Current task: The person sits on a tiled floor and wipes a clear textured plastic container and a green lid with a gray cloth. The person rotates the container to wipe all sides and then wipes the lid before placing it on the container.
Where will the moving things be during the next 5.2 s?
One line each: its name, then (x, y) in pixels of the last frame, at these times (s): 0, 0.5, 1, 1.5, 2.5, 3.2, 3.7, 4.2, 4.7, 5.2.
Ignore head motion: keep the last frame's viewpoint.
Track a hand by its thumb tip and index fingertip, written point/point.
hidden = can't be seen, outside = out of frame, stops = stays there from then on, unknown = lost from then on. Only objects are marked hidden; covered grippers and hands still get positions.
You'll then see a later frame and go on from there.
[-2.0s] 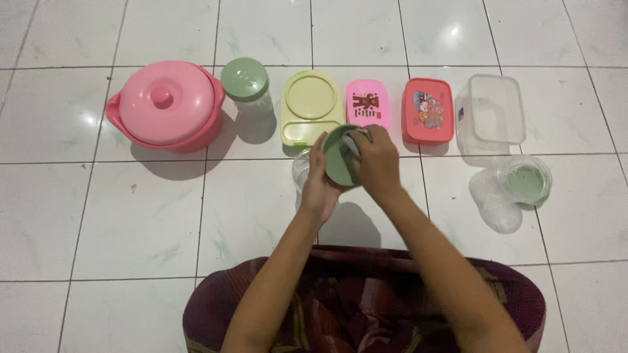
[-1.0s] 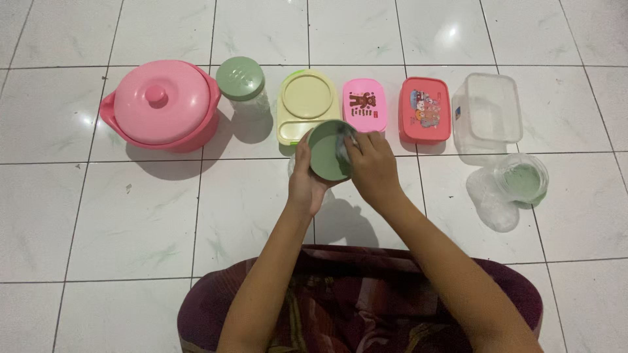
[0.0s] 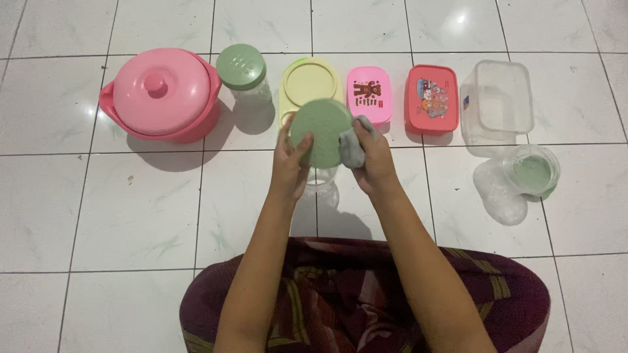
round green lid: (321, 132) (315, 124) (328, 136) (329, 120) (326, 126) (330, 131) (326, 124) (322, 120) (333, 126) (333, 132)
gray cloth: (354, 144) (334, 112) (332, 115) (342, 88) (313, 132) (354, 127) (351, 115) (345, 122) (318, 121) (352, 114)
left hand: (311, 138)/(298, 114) (310, 138)/(309, 118) (316, 140)/(322, 122) (320, 141)/(322, 119) (322, 151)/(322, 141) (317, 144)/(297, 112) (314, 136)/(305, 123) (305, 130)/(303, 119) (317, 148)/(301, 122) (320, 140)/(321, 127)
right hand: (360, 123)/(352, 122) (319, 135)/(326, 105) (338, 114)/(338, 96) (353, 91)/(348, 76) (313, 150)/(317, 136) (354, 116)/(351, 103) (357, 112)/(353, 92) (345, 148)/(347, 112) (325, 146)/(307, 118) (357, 123)/(356, 103)

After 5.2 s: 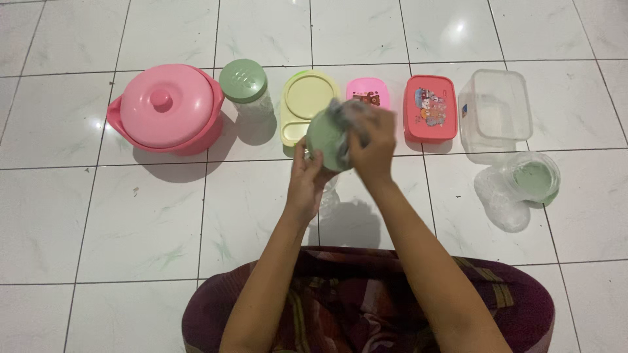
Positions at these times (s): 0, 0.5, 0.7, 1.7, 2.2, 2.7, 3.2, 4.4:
round green lid: (331, 140) (322, 131) (327, 136) (319, 147) (306, 145) (310, 141) (320, 149) (326, 158)
gray cloth: (348, 123) (311, 158) (349, 115) (342, 126) (308, 159) (343, 157) (331, 132) (391, 162)
left hand: (318, 149)/(318, 135) (300, 148)/(299, 129) (306, 143)/(310, 129) (292, 141)/(322, 133) (272, 140)/(307, 131) (274, 138)/(310, 130) (290, 138)/(308, 119) (344, 190)/(313, 125)
right hand: (354, 131)/(352, 112) (321, 163)/(311, 142) (356, 123)/(351, 100) (340, 124)/(347, 106) (318, 169)/(312, 156) (308, 170)/(297, 156) (335, 148)/(328, 127) (334, 151)/(342, 133)

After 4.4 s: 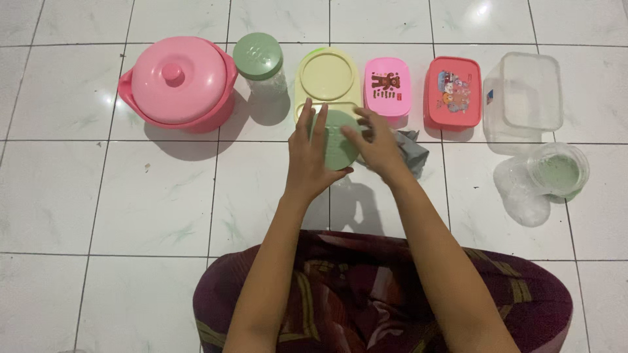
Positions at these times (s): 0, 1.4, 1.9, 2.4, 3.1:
round green lid: (337, 139) (356, 130) stops
clear textured plastic jar: (336, 172) (328, 142) stops
left hand: (354, 173)/(325, 104) (347, 168)/(335, 108) (339, 167)/(334, 109) (341, 169)/(338, 111) (347, 171)/(335, 111)
right hand: (345, 132)/(355, 114) (346, 147)/(364, 98) (365, 130)/(364, 119) (354, 132)/(361, 113) (348, 160)/(348, 102)

